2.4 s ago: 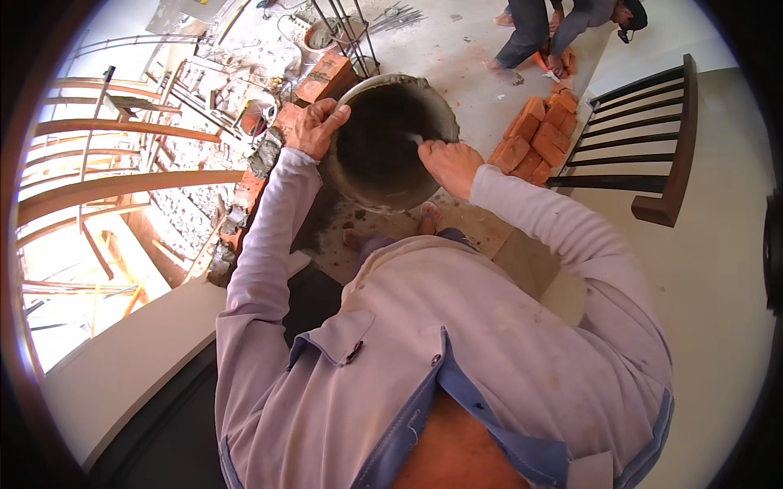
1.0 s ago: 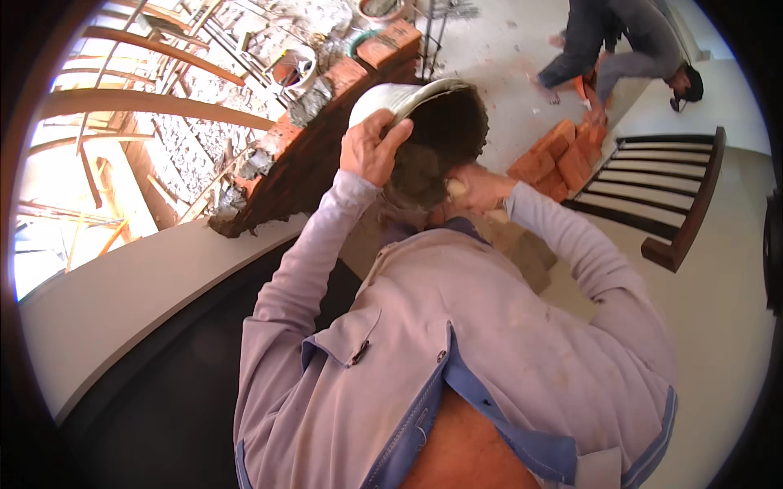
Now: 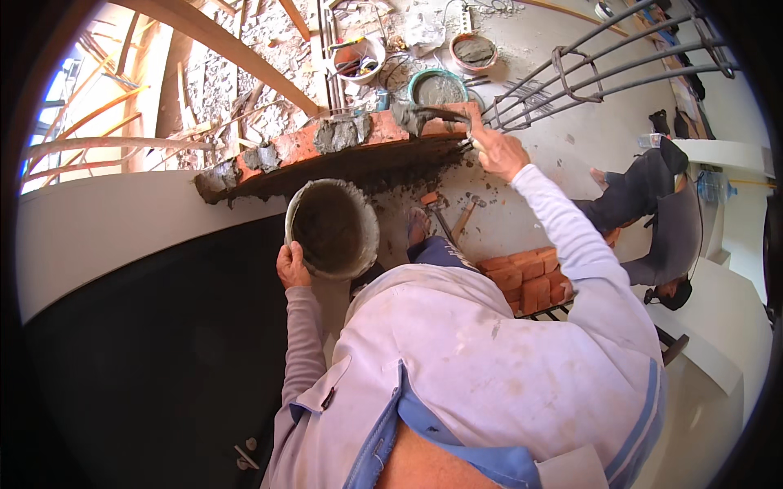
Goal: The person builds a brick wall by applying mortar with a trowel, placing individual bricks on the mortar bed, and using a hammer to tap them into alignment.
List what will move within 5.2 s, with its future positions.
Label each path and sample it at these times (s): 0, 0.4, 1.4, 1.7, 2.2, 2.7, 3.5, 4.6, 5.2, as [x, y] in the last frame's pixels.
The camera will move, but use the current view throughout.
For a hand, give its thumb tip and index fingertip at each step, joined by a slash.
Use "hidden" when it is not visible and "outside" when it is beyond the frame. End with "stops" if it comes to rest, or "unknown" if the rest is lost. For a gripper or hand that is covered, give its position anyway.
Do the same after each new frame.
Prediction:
mortar-coated plastic bucket: [332, 229] [325, 239] [305, 248] [308, 250] [309, 250] [304, 250] [266, 301] [258, 253] [265, 263]
steel trowel with wooden handle: [438, 117] [439, 139] [480, 148] [432, 140] [443, 96] [302, 208] [289, 237] [266, 239] [264, 161]
left hand: [293, 242]/[296, 260] [286, 251]/[289, 267] [275, 257]/[276, 275] [278, 265]/[279, 281] [285, 263]/[284, 280] [253, 249]/[256, 268] [235, 288]/[234, 289] [229, 281]/[240, 294] [242, 280]/[249, 294]
right hand: [481, 156]/[477, 143] [451, 158]/[455, 171] [492, 167]/[492, 158] [452, 157]/[447, 140] [470, 98]/[475, 100] [349, 215]/[340, 205] [314, 261]/[319, 254] [306, 250]/[304, 243] [286, 171]/[275, 155]

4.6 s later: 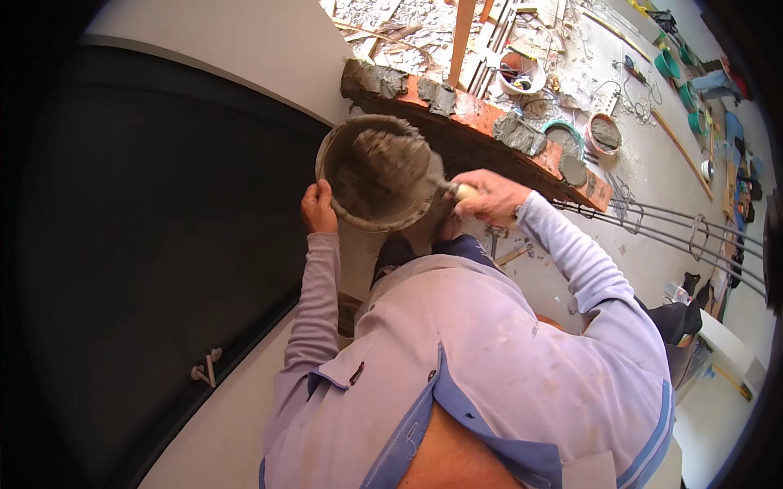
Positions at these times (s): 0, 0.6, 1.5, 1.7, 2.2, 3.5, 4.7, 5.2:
mortar-coated plastic bucket: [377, 174] [357, 185] [363, 176] [361, 175] [359, 184] [438, 227] [448, 273] [421, 229]
steel trowel with wooden handle: [418, 172] [445, 101] [452, 131] [451, 129] [482, 130] [472, 202] [445, 269] [407, 240]
left hand: [325, 179]/[325, 200] [320, 185]/[316, 203] [340, 167]/[326, 178] [335, 169]/[323, 180] [335, 178]/[324, 190] [427, 177]/[400, 177] [473, 242]/[456, 231] [378, 194]/[362, 208]
right hand: [459, 212]/[452, 203] [460, 126]/[462, 105] [459, 160]/[465, 166] [457, 164]/[465, 162] [504, 157]/[513, 152] [476, 251]/[483, 236] [468, 299]/[468, 287] [436, 284]/[426, 266]

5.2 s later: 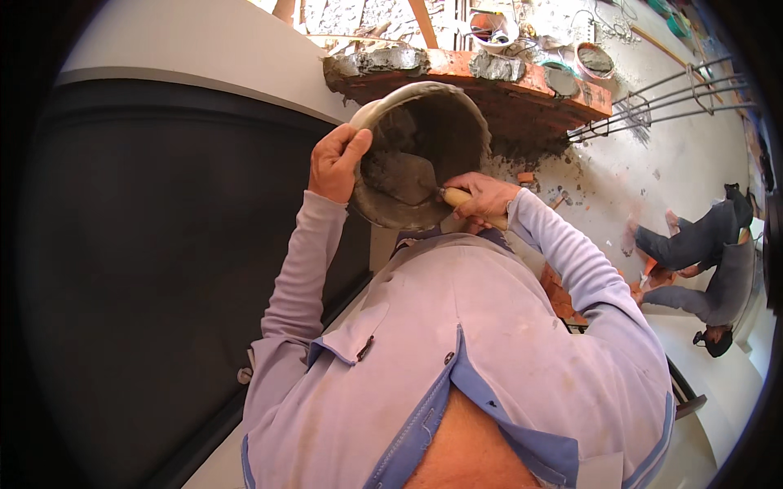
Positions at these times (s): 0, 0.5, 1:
mortar-coated plastic bucket: [418, 155] [370, 151] [371, 162]
steel trowel with wooden handle: [418, 183] [389, 76] [388, 51]
left hand: [366, 132]/[357, 151] [327, 162]/[334, 177] [339, 162]/[340, 178]
right hand: [459, 218]/[445, 206] [426, 115]/[422, 104] [395, 86]/[397, 83]

